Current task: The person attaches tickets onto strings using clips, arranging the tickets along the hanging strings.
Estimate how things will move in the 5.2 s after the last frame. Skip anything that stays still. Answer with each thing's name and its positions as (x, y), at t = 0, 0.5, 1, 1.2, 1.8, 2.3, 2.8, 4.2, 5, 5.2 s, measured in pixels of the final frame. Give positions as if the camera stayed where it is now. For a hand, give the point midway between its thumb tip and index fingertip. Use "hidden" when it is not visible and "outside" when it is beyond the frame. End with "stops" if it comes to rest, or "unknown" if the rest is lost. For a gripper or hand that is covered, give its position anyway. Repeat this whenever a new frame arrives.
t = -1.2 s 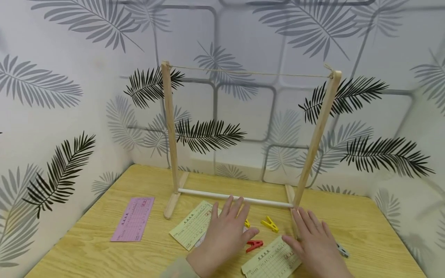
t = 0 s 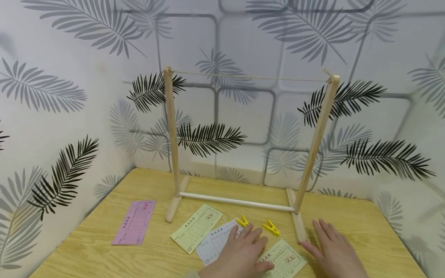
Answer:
pale yellow paper ticket: (280, 263) (280, 263) (280, 263) (280, 260) (282, 260) (281, 258) (283, 258) (288, 259) (287, 256) (285, 255)
left hand: (269, 245) (270, 251) (268, 255) (268, 255) (270, 257) (264, 256) (266, 254) (262, 250) (271, 251) (271, 249)
right hand: (302, 223) (313, 224) (318, 226) (319, 228) (326, 240) (331, 248) (332, 248) (331, 246) stops

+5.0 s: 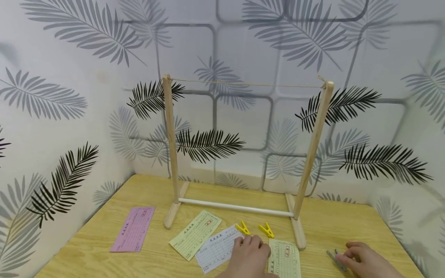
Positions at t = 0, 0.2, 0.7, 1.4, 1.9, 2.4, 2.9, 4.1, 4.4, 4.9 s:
pale yellow paper ticket: (284, 261) (283, 259) (283, 261) (274, 256) (279, 252) (271, 238) (263, 230) (248, 200) (242, 193) (229, 177)
grey clothespin: (337, 259) (337, 259) (336, 260) (337, 260) (338, 261) (333, 257) (332, 255) (331, 227) (328, 216) (313, 190)
left hand: (271, 257) (271, 255) (269, 254) (265, 249) (265, 238) (258, 226) (251, 216) (233, 194) (227, 188) (216, 175)
right hand: (331, 252) (331, 250) (331, 250) (328, 238) (328, 245) (330, 247) (330, 246) (327, 215) (323, 203) (310, 181)

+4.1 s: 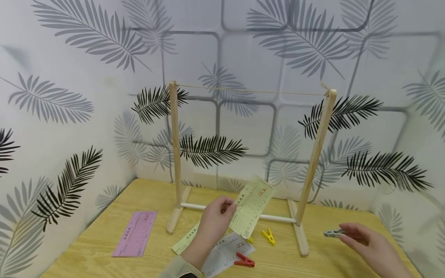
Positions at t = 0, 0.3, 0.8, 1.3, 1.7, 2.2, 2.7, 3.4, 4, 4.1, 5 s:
pale yellow paper ticket: (251, 207) (245, 200) (232, 183) (220, 162) (209, 150) (202, 139) (198, 130) (196, 127) (196, 126) stops
grey clothespin: (334, 233) (331, 222) (317, 197) (285, 161) (261, 133) (237, 104) (223, 83) (204, 76) (199, 78) (199, 78) (198, 87)
left hand: (237, 201) (230, 194) (219, 181) (208, 163) (199, 154) (193, 144) (189, 136) (186, 133) (186, 132) stops
right hand: (330, 221) (326, 210) (313, 189) (284, 156) (260, 131) (237, 102) (224, 81) (205, 72) (200, 75) (200, 75) (198, 82)

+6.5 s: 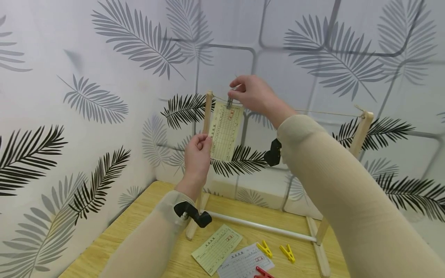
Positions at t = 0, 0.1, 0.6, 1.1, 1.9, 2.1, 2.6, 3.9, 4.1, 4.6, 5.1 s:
left hand: (213, 137) (213, 138) (210, 140) (207, 144) (218, 165) (223, 171) (229, 183) (228, 216) (228, 219) (226, 225) (226, 228)
right hand: (230, 95) (231, 95) (242, 98) (263, 122) (282, 173) (284, 185) (289, 205) (288, 230) (288, 232) (286, 237) (285, 240)

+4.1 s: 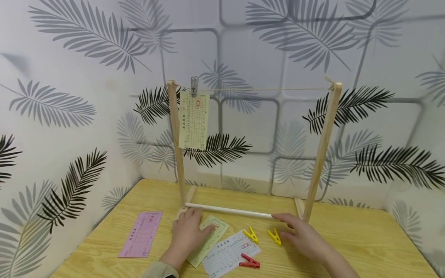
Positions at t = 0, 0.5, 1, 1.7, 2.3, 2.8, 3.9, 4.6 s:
pale yellow paper ticket: (208, 241) (208, 241) (208, 241) (210, 239) (209, 238) (208, 237) (207, 234) (210, 224)
left hand: (212, 210) (211, 216) (211, 219) (211, 221) (210, 224) (210, 227) (202, 217) (202, 209)
right hand: (271, 217) (270, 223) (269, 225) (271, 226) (272, 228) (275, 232) (275, 226) (273, 221)

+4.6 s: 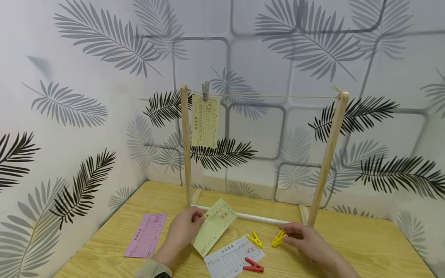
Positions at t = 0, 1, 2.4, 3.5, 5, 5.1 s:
pale yellow paper ticket: (213, 227) (219, 212) (228, 184) (232, 157) (235, 137) (235, 138)
yellow clothespin: (280, 239) (280, 221) (283, 158) (267, 104) (245, 87) (245, 87)
left hand: (207, 212) (210, 200) (218, 177) (221, 154) (224, 137) (225, 136)
right hand: (277, 226) (278, 211) (282, 154) (267, 104) (246, 86) (246, 86)

